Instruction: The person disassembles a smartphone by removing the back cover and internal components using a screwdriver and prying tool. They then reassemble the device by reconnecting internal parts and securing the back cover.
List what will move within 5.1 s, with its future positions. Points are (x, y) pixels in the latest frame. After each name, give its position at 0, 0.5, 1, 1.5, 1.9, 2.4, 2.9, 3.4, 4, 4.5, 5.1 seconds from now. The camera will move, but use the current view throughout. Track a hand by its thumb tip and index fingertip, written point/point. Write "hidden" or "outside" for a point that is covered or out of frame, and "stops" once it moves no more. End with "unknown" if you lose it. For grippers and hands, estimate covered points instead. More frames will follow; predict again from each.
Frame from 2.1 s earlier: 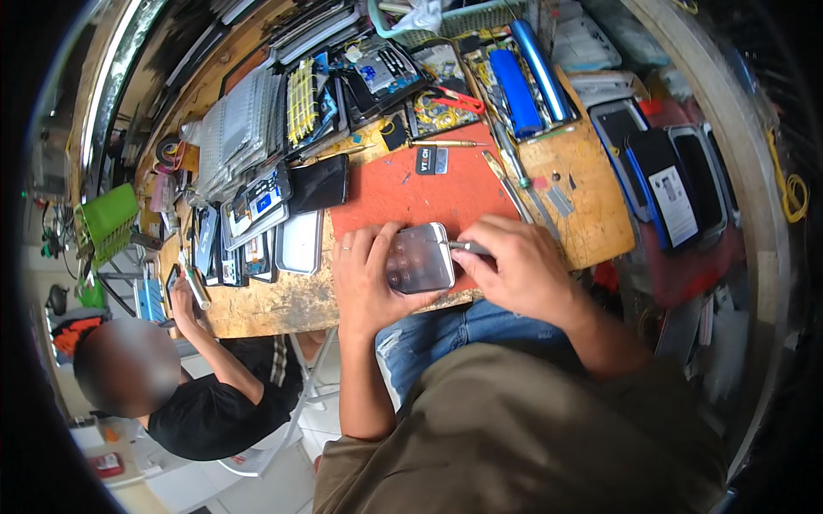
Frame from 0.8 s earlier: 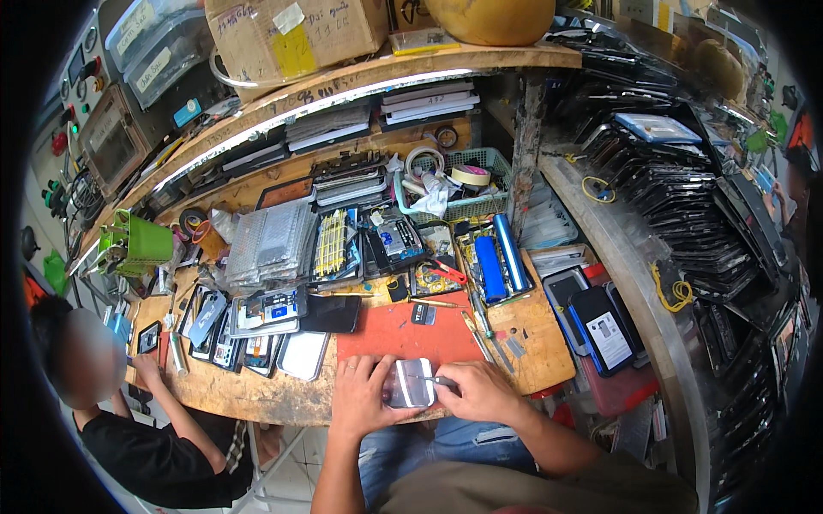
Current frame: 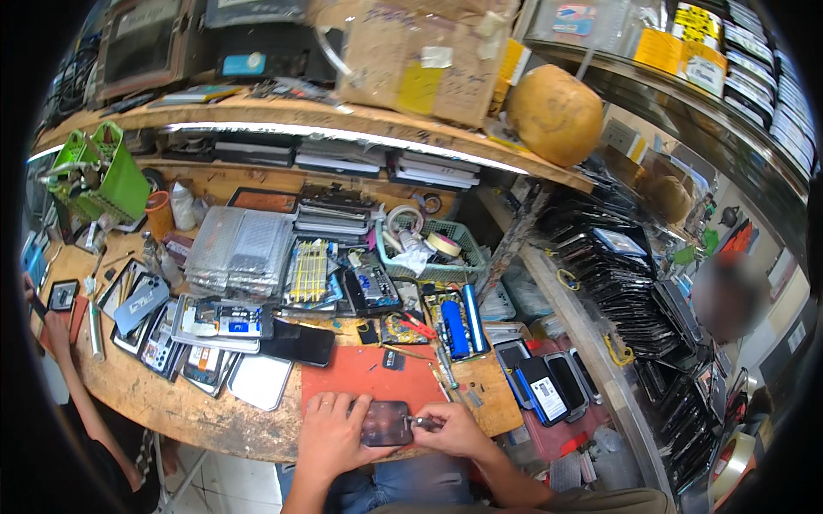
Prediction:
black smartphone: (375, 423) (385, 424) (383, 423) (383, 422) (383, 422) (381, 423) (399, 422) (390, 426) (392, 418) stops
silver precision screwdriver: (426, 421) (456, 383) (615, 165) (634, 164) (605, 170) (572, 213) (337, 373) (281, 374) (444, 398) stops
left hand: (394, 448)/(366, 402) (396, 450)/(372, 402) (394, 451)/(372, 400) (395, 450)/(374, 400) (393, 448)/(372, 400) (395, 448)/(373, 401) (407, 434)/(378, 399) (401, 445)/(374, 410) stops
right hand: (411, 431)/(412, 427) (451, 386)/(452, 395) (605, 172)/(616, 181) (605, 174)/(612, 182) (597, 170)/(602, 178) (561, 226)/(570, 234) (332, 382)/(343, 379) (282, 379)/(285, 373) (431, 404)/(431, 407) (430, 399)/(441, 404) (435, 400)/(440, 404)

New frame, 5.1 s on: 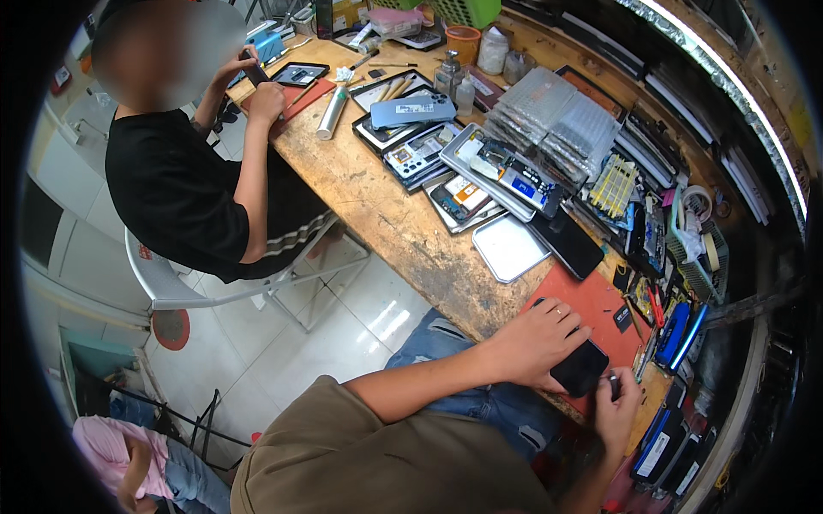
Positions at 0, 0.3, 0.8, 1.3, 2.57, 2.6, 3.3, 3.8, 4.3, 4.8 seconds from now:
black smartphone: (574, 364) (569, 362) (567, 366) (555, 356) (537, 360) (540, 358) (538, 347) (514, 355) (508, 365) (516, 368)
silver precision screwdriver: (613, 384) (635, 364) (546, 255) (629, 316) hidden hidden (653, 342) stops
thin black pry card: (622, 319) (622, 319) (622, 319) (622, 319) (604, 294) (602, 301) (622, 390) (614, 363) stops
left hand: (558, 386)/(583, 330) (555, 387)/(581, 331) (555, 383)/(581, 322) (548, 383)/(578, 328) (532, 387)/(573, 336) (533, 387)/(574, 335) (529, 380)/(562, 321) (503, 384)/(539, 322) (501, 392)/(536, 329) (510, 394)/(543, 337)
right hand: (608, 377)/(607, 384) (623, 360)/(623, 370) (534, 260)/(542, 258) (625, 324)/(632, 315) (611, 294)/(614, 288) (607, 302)/(609, 296) (606, 395)/(619, 388) (598, 370)/(613, 358) (590, 376)/(609, 361) (587, 382)/(604, 361)

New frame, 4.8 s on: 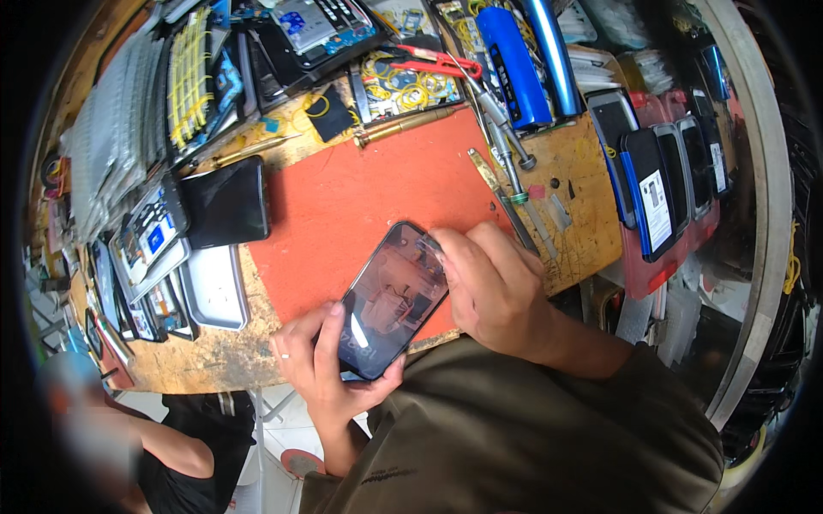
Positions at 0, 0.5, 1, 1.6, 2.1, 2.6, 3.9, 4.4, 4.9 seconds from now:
black smartphone: (390, 298) (402, 280) (398, 271) (398, 271) (398, 271) (398, 271) (388, 280) (379, 277) (386, 281)
thin black pry card: (457, 235) (466, 232) (459, 217) (466, 204) (445, 228) (445, 228) (445, 228) (421, 206) (442, 221)
small clear squeeze bottle: hidden hidden (88, 227) (126, 345) (349, 351) (376, 320) (162, 358) stops
left hand: (400, 353)/(339, 304) (339, 343)/(311, 331) (104, 200)/(95, 214) (152, 296)/(134, 295) (372, 333)/(334, 320) (387, 314)/(360, 297) (385, 354)/(315, 314) (369, 357)/(287, 302) (407, 343)/(345, 285)
right hand: (457, 264)/(443, 231) (473, 229)/(465, 209) (468, 213)/(458, 199) (470, 202)/(463, 179) (519, 211)/(490, 187) (507, 212)/(487, 190) (503, 229)/(485, 203) (501, 232)/(486, 210) (444, 254)/(449, 228)

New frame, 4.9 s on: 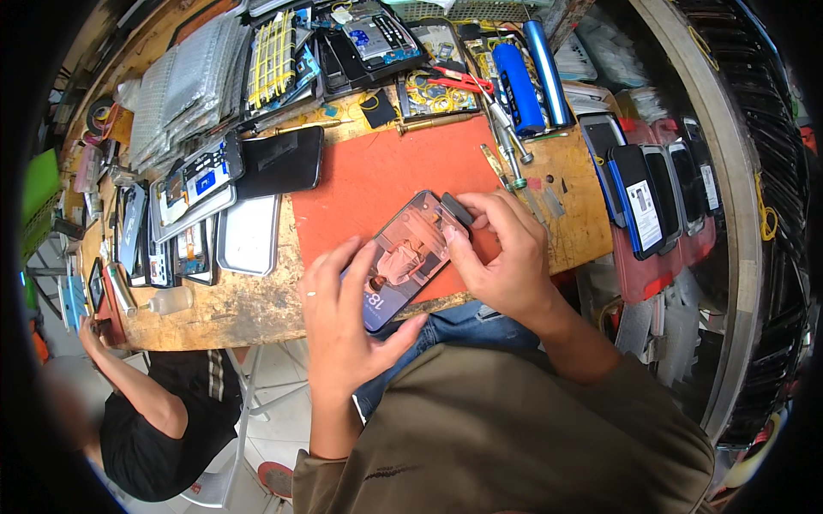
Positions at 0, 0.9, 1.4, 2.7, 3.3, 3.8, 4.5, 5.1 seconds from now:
black smartphone: (403, 258) (416, 246) (402, 192) (415, 198) (417, 201) (417, 202) (415, 209) (407, 208)
thin black pry card: (457, 209) (458, 204) (403, 148) (439, 147) (441, 148) (442, 146) (441, 150) (429, 151)
left hand: (415, 317)/(370, 245) (426, 283)/(399, 205) (439, 215)/(345, 155) (440, 217)/(345, 165) (441, 218)/(344, 167) (441, 221)/(343, 167) (442, 224)/(343, 172) (439, 224)/(340, 177)
right hand: (456, 230)/(462, 205) (455, 220)/(459, 194) (406, 201)/(401, 159) (427, 177)/(408, 151) (427, 176)/(415, 153) (427, 174)/(419, 151) (427, 181)/(415, 155) (426, 183)/(412, 153)

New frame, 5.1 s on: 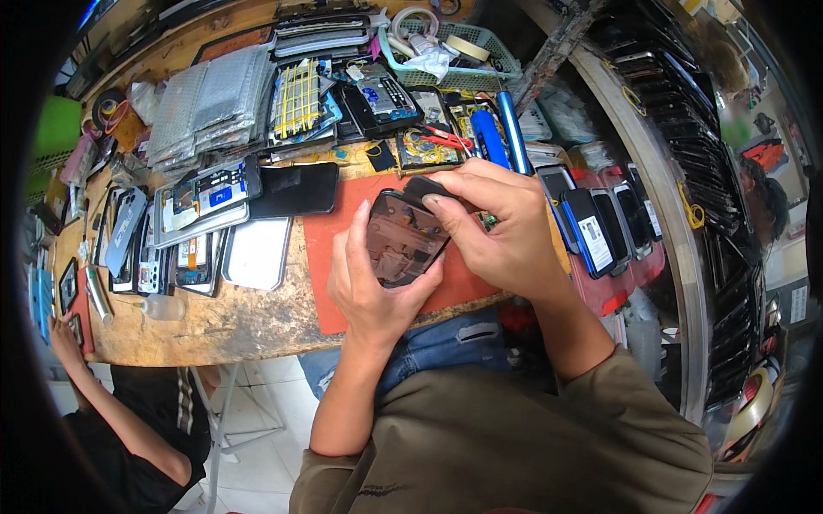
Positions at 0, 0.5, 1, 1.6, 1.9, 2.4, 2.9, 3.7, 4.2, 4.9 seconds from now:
black smartphone: (404, 238) (396, 237) (377, 230) (382, 231) (383, 230) (382, 231) (342, 255) (363, 242) (371, 232) (379, 231)
thin black pry card: (426, 190) (421, 189) (383, 178) (390, 177) (389, 177) (389, 178) (319, 219) (355, 201) (372, 182) (382, 181)
small dark blue pry pick: hidden hidden hidden hidden hidden hidden hidden hidden (454, 103) (437, 184)
red utility knife: (445, 139) (445, 139) (445, 139) (445, 139) (447, 133) (450, 123) (463, 134) stops
left hand: (431, 250)/(364, 200) (423, 250)/(365, 195) (410, 247)/(343, 193) (417, 245)/(345, 192) (414, 247)/(347, 192) (414, 249)/(348, 193) (391, 256)/(293, 226) (407, 250)/(321, 211) (412, 243)/(330, 197) (418, 245)/(333, 196)
right hand: (437, 205)/(428, 183) (426, 208)/(420, 177) (530, 137)/(519, 130) (437, 123)/(435, 119) (418, 148)/(426, 132) (439, 131)/(460, 130) (389, 154)/(395, 144) (437, 95)/(447, 92) (455, 95)/(447, 94) (454, 186)/(434, 174)

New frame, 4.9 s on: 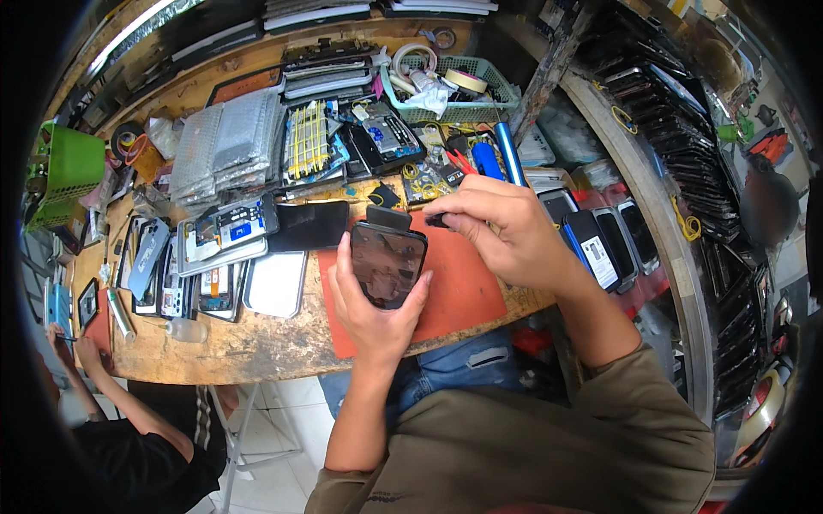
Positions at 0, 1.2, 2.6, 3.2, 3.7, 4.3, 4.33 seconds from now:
thin black pry card: (388, 217) (391, 213) (405, 222) (394, 229) (409, 223) (397, 229) (396, 232)
small dark blue pry pick: (436, 220) (423, 232) (429, 236) (426, 241) (447, 253) stops
left hand: (424, 275)/(343, 232) (427, 273)/(343, 231) (429, 276)/(350, 237) (426, 276)/(345, 238) (429, 275)/(353, 234) (437, 278)/(361, 234) (437, 279)/(360, 236)
right hand: (452, 220)/(433, 210) (434, 241)/(429, 226) (444, 248)/(446, 242) (437, 255)/(445, 252) (440, 262)/(446, 272) (445, 265)/(454, 262) (445, 266)/(455, 265)

